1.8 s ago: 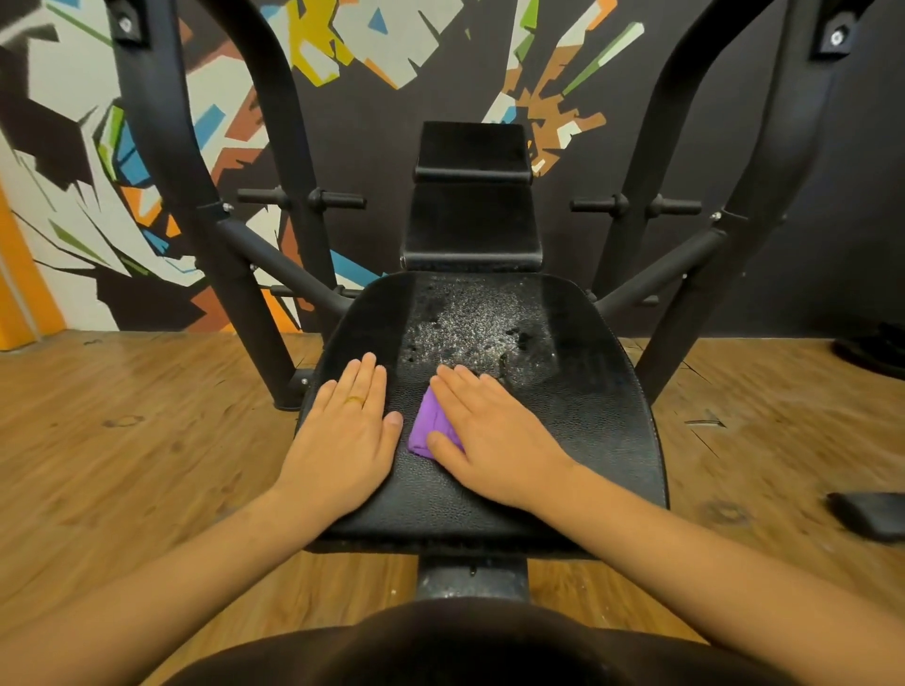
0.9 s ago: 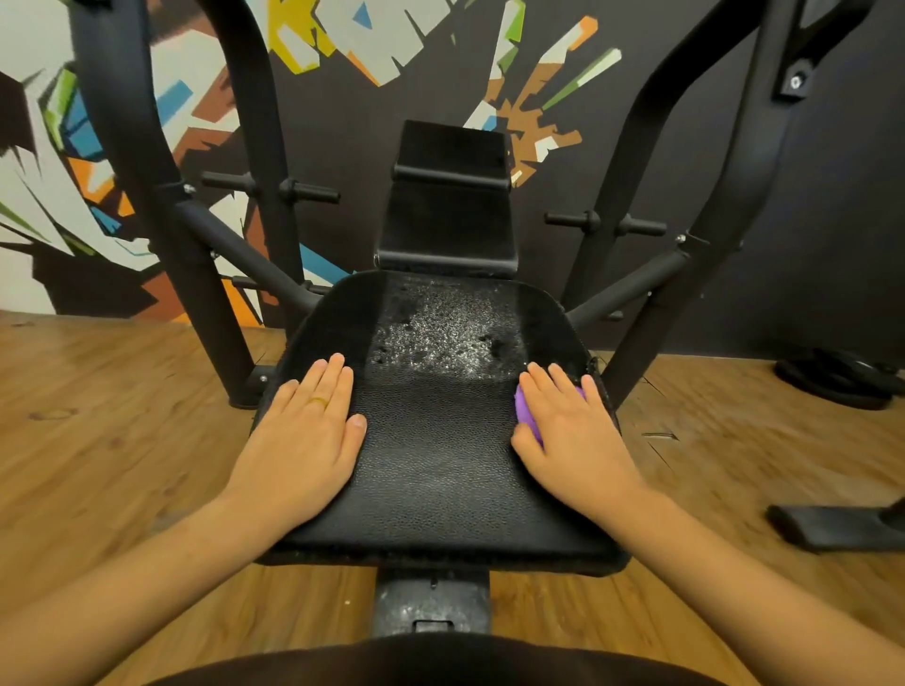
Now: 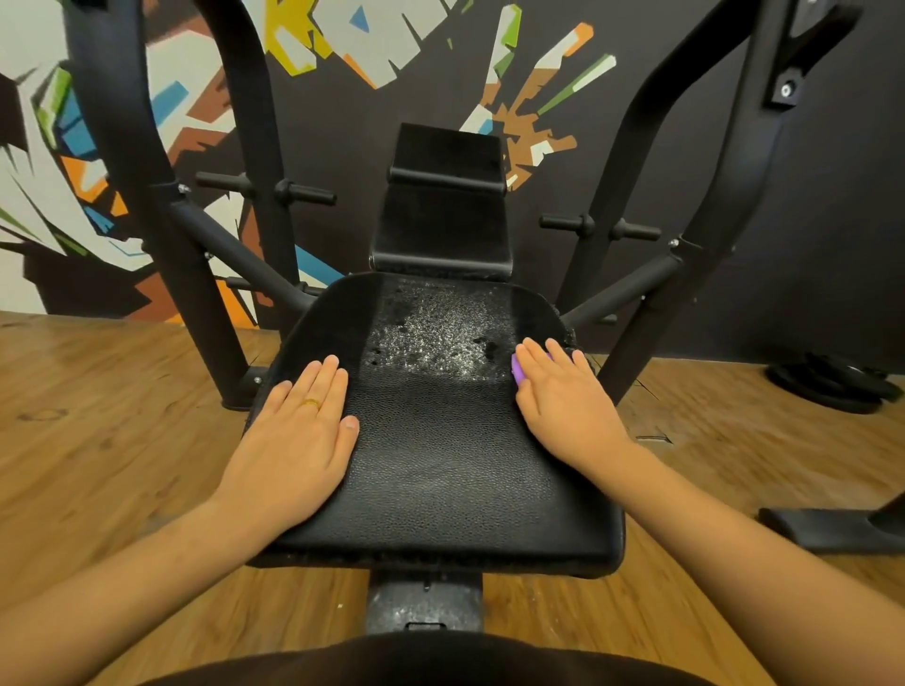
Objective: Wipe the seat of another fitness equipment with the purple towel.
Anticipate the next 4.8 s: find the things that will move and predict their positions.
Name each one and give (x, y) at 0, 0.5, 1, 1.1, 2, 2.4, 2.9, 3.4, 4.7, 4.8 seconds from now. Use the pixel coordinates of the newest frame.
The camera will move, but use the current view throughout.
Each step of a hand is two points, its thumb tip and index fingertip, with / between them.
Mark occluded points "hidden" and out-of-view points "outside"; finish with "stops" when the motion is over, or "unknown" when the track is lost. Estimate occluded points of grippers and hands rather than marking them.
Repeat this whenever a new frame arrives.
purple towel with black trim: (520, 372) (515, 344) (511, 328) (508, 314) (509, 320) (504, 301) (517, 372) (474, 398) (465, 416) (472, 416)
left hand: (352, 416)/(338, 373) (351, 417)/(336, 374) (351, 416)/(338, 371) (352, 416)/(340, 371) (352, 416)/(340, 371) (353, 418)/(338, 376) (351, 420)/(336, 380) (351, 418)/(337, 376) (409, 403)/(398, 345) (459, 403)/(451, 348)
right hand: (524, 374)/(524, 352) (523, 351)/(527, 348) (515, 337)/(516, 325) (511, 322)/(515, 312) (514, 324)/(519, 326) (510, 306)/(510, 298) (523, 378)/(518, 364) (479, 411)/(477, 379) (535, 383)/(528, 354) (541, 397)/(539, 388)

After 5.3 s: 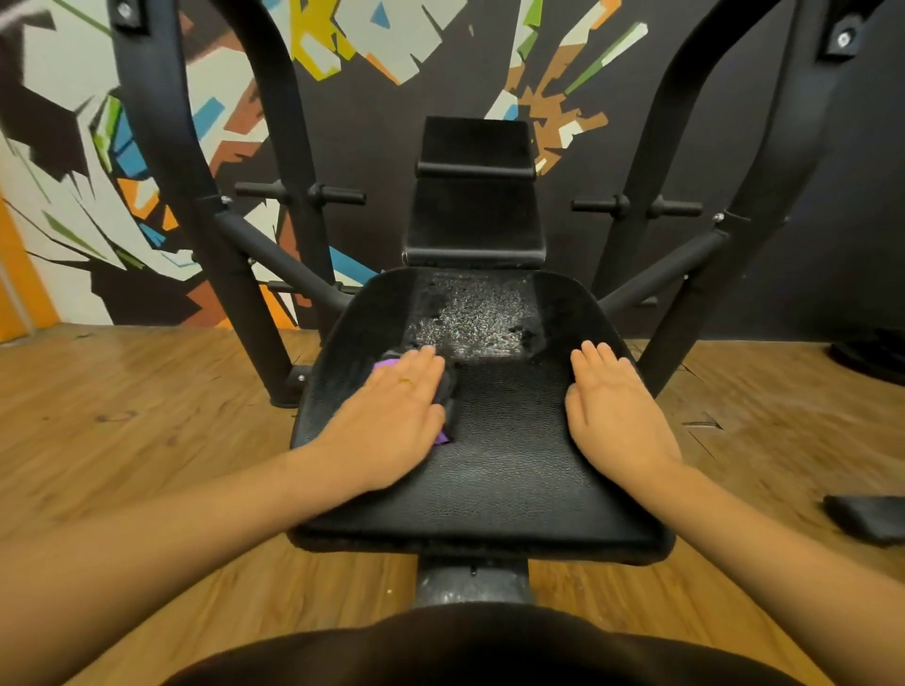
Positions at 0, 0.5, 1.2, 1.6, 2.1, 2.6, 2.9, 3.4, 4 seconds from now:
purple towel with black trim: (410, 389) (354, 363) (362, 316) (365, 287) (369, 281) (361, 320) (364, 307) (369, 303) (374, 376)
left hand: (443, 404)/(441, 354) (395, 384)/(396, 343) (395, 331)/(397, 299) (402, 300)/(400, 270) (410, 302)/(410, 272) (402, 338)/(404, 303) (409, 323)/(407, 293) (409, 322)/(409, 292) (432, 396)/(421, 349)
right hand: (577, 383)/(582, 374) (575, 386)/(579, 365) (574, 386)/(581, 367) (573, 387)/(581, 360) (562, 388)/(574, 353) (559, 389)/(573, 352) (560, 389)/(572, 348) (561, 392)/(576, 356) (562, 390)/(575, 355)

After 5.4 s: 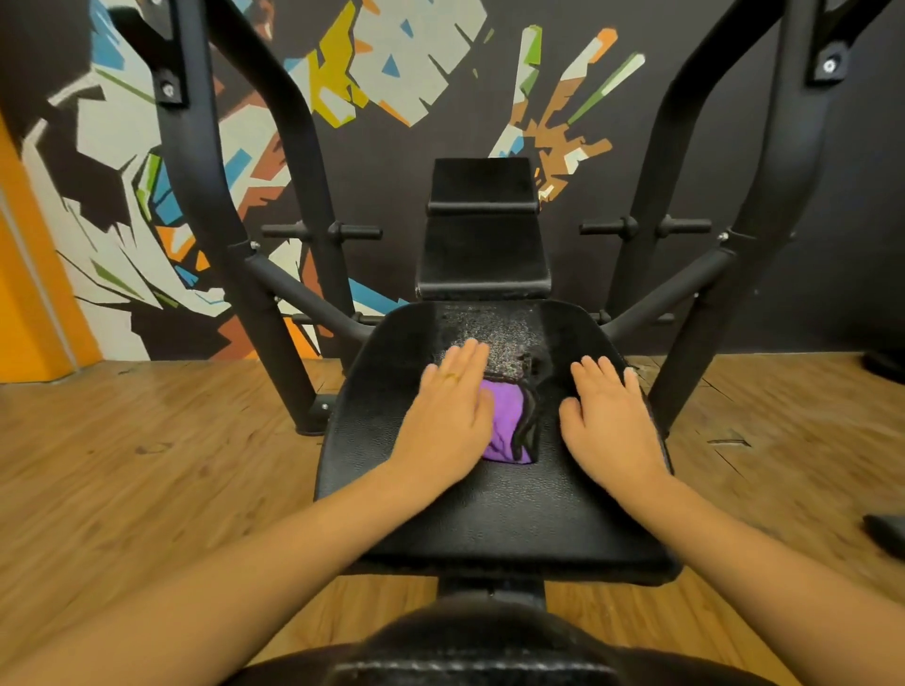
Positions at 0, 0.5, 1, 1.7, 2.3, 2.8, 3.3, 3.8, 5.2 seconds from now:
purple towel with black trim: (501, 419) (471, 419) (564, 401) (546, 359) (541, 352) (539, 366) (527, 320) (538, 386) (499, 401)
left hand: (482, 386)/(483, 341) (427, 401)/(417, 364) (426, 400)/(416, 366) (433, 404)/(418, 365) (433, 407)/(418, 369) (432, 408)/(417, 372) (430, 404)/(416, 366) (429, 407)/(417, 368) (478, 393)/(466, 358)
right hand: (572, 397)/(573, 376) (467, 420)/(471, 373) (546, 407)/(557, 383) (547, 366)/(546, 345) (543, 357)/(546, 354) (543, 374)/(546, 367) (529, 325)/(532, 326) (540, 394)/(538, 374) (562, 394)/(556, 386)

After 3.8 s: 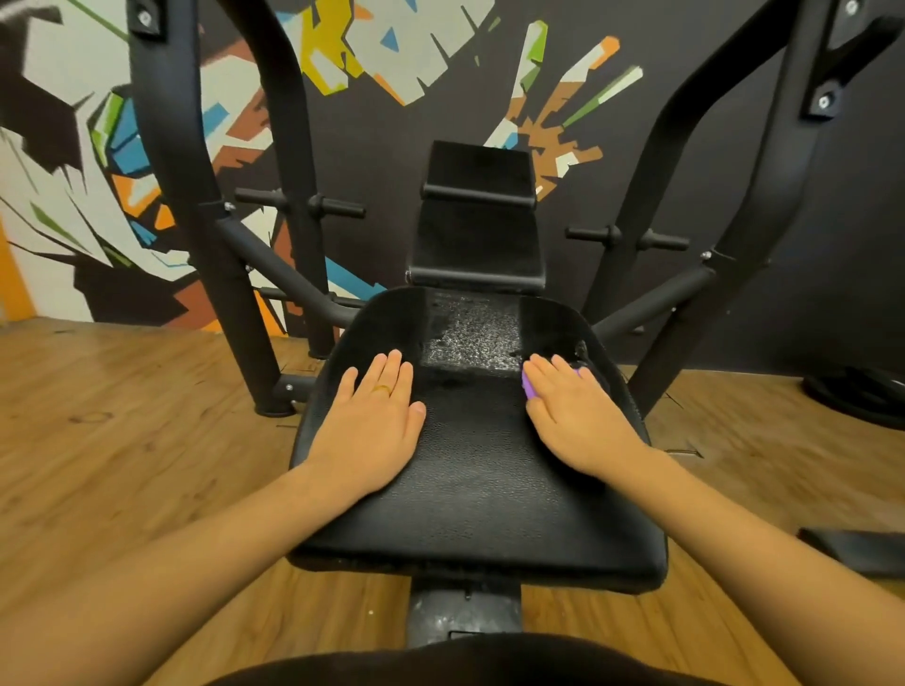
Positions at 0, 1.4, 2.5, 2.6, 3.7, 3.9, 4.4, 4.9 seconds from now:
purple towel with black trim: (530, 385) (492, 397) (373, 360) (376, 351) (391, 285) (386, 317) (393, 289) (379, 345)
left hand: (418, 397)/(406, 355) (472, 387)/(460, 349) (426, 383)/(421, 348) (423, 376)/(424, 343) (429, 301)/(425, 281) (427, 338)/(426, 304) (436, 305)/(431, 280) (425, 369)/(428, 338)
right hand: (533, 393)/(529, 372) (555, 395)/(548, 386) (552, 395)/(556, 391) (552, 395)/(556, 390) (551, 397)/(553, 389) (552, 396)/(553, 383) (553, 397)/(554, 387) (551, 397)/(553, 377)

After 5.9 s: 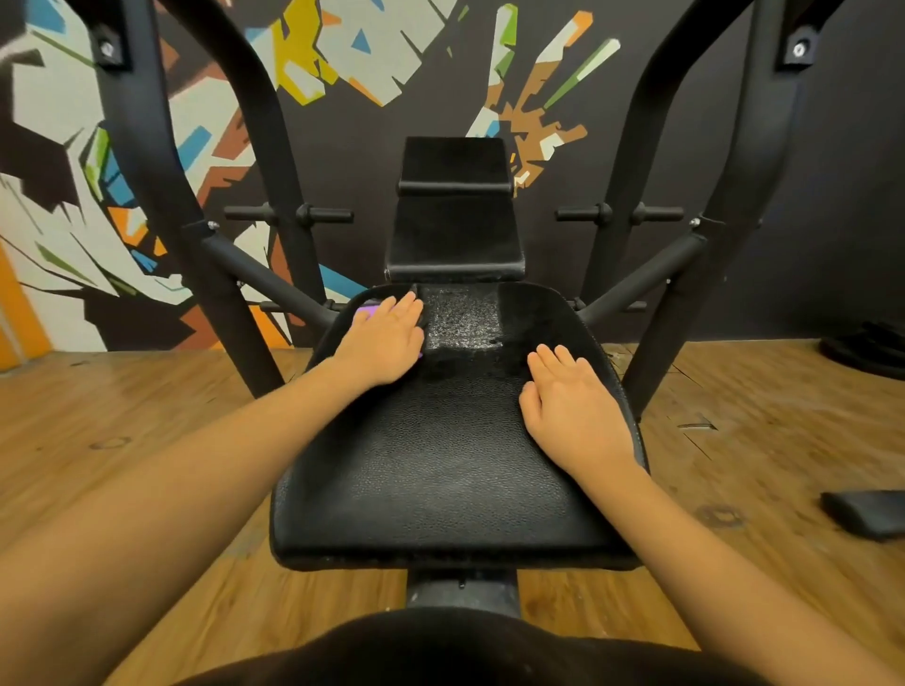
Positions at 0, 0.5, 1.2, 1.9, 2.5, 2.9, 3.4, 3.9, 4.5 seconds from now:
purple towel with black trim: (372, 313) (377, 334) (392, 286) (396, 292) (367, 389) (385, 303) (394, 331) (408, 290) (397, 353)
left hand: (416, 328)/(416, 302) (423, 356)/(424, 328) (435, 301)/(432, 280) (439, 310)/(438, 284) (418, 419)/(419, 376) (429, 317)/(427, 294) (430, 358)/(440, 326) (447, 309)/(449, 279) (448, 377)/(446, 340)

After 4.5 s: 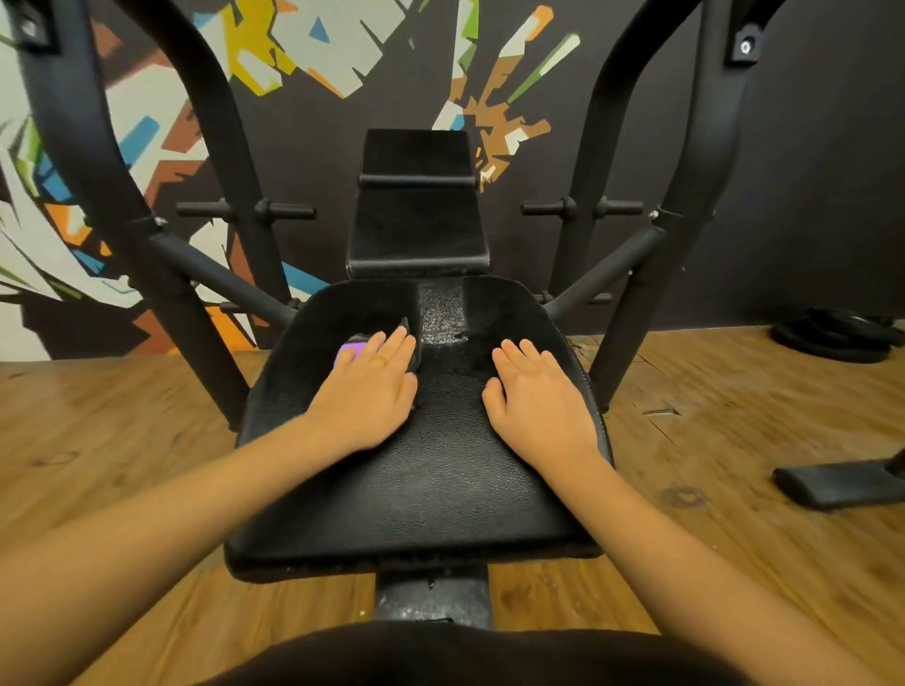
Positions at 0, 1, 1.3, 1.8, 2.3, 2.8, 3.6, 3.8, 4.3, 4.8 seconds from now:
purple towel with black trim: (358, 351) (363, 337) (373, 285) (362, 342) (374, 307) (372, 373) (375, 364) (378, 344) (384, 311) (390, 316)
left hand: (411, 373)/(409, 336) (414, 360)/(408, 334) (419, 308)/(412, 294) (414, 361)/(412, 326) (423, 326)/(419, 296) (428, 396)/(423, 361) (424, 397)/(426, 357) (425, 367)/(427, 333) (433, 333)/(427, 312) (437, 342)/(430, 317)

